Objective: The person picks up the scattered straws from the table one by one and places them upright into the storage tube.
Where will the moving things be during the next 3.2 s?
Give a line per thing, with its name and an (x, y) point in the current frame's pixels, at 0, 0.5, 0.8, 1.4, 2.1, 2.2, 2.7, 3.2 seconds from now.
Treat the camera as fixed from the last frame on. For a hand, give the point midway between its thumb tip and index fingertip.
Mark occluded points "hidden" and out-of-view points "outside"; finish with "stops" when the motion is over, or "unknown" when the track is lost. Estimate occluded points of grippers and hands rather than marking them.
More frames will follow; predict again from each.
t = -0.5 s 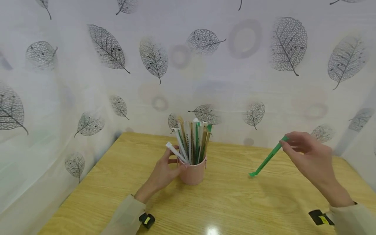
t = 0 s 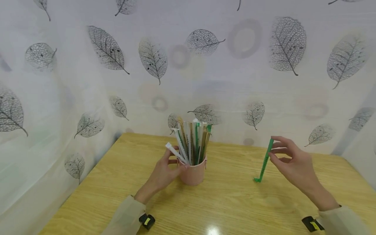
green wrapped straw: (266, 161) (259, 153) (246, 142) (214, 134) (207, 147) (207, 148) (207, 150) (206, 151)
right hand: (271, 148) (265, 139) (251, 127) (219, 119) (210, 136) (209, 138) (208, 144) (207, 148)

